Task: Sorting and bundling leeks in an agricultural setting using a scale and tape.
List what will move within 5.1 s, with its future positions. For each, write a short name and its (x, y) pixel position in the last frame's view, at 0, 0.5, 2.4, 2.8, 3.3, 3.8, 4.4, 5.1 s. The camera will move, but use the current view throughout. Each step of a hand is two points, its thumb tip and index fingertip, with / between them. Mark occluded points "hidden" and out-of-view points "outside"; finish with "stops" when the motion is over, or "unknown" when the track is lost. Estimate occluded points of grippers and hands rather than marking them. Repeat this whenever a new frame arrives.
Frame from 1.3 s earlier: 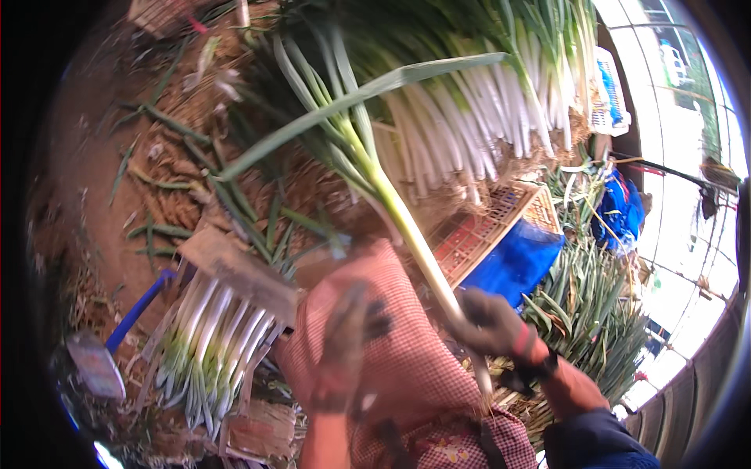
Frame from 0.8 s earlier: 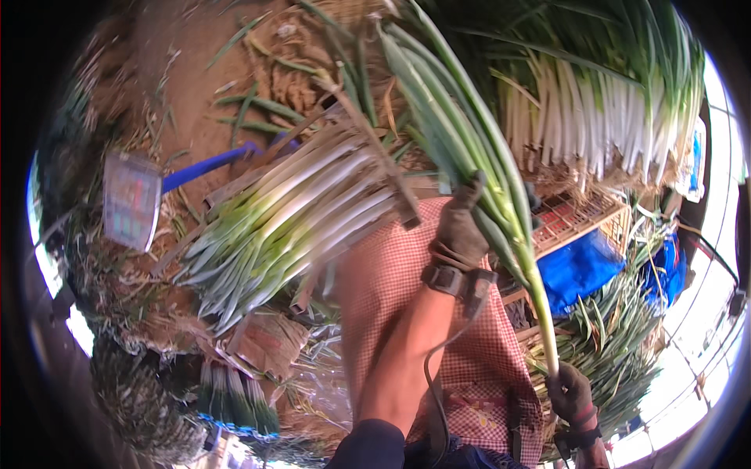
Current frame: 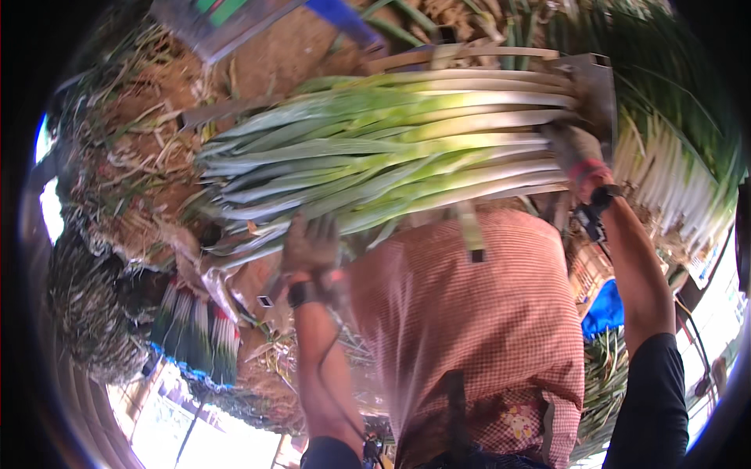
single long leek: (420, 162) (364, 176) hidden hidden hidden hidden hidden hidden
long knife with wooden handle: hidden hidden (344, 207) (317, 254) (257, 330) (209, 224) (250, 209) (172, 257)
left hand: (285, 219)/(295, 214) (294, 229)/(301, 222) (346, 384)/(342, 377) (329, 375)/(326, 371) (323, 367)/(324, 361) (273, 309)/(274, 304) (219, 245)/(220, 251) (196, 233)/(195, 220)
right hand: (538, 142)/(537, 137) (458, 174)/(460, 152) (355, 249)/(360, 244) (334, 283)/(338, 279) (293, 375)/(294, 358) (242, 316)/(237, 295) (284, 213)/(284, 220) (183, 271)/(181, 259)

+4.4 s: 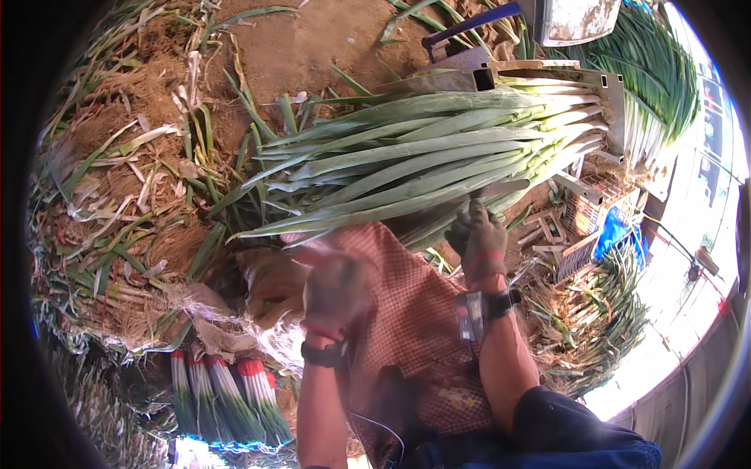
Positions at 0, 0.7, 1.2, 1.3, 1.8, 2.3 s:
long knife with wooden handle: (464, 199) (450, 280) (225, 236) (218, 248) (309, 290) (434, 207)
left hand: (362, 264)/(359, 273) (401, 247)/(402, 228) (213, 242)/(222, 225) (193, 254)/(204, 237) (264, 262)/(284, 252) (390, 196)/(399, 195)
right hand: (479, 199)/(473, 207) (494, 284)/(488, 271) (350, 347)/(350, 339) (351, 341)/(353, 335) (401, 363)/(392, 331) (487, 322)/(471, 302)

